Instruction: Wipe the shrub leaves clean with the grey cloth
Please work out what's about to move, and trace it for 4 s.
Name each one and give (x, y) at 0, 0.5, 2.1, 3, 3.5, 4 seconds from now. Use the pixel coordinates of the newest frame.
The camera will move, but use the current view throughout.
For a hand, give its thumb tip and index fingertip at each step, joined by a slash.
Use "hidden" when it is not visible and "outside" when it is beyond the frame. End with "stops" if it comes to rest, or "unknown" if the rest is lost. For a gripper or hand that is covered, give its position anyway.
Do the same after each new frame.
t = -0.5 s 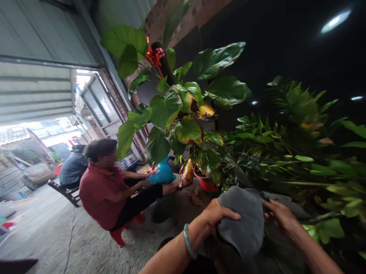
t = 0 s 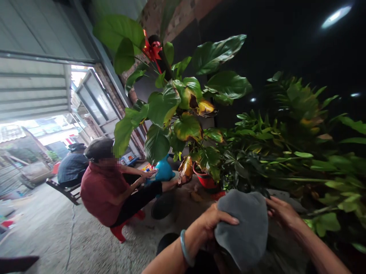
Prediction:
grey cloth: (244, 227) (235, 230) (234, 230) (225, 194) (224, 185) (219, 186)
left hand: (237, 218)/(237, 203) (228, 221)/(229, 208) (224, 221)/(229, 209) (225, 208)/(226, 200) (223, 196)/(225, 191) (216, 193)/(219, 190)

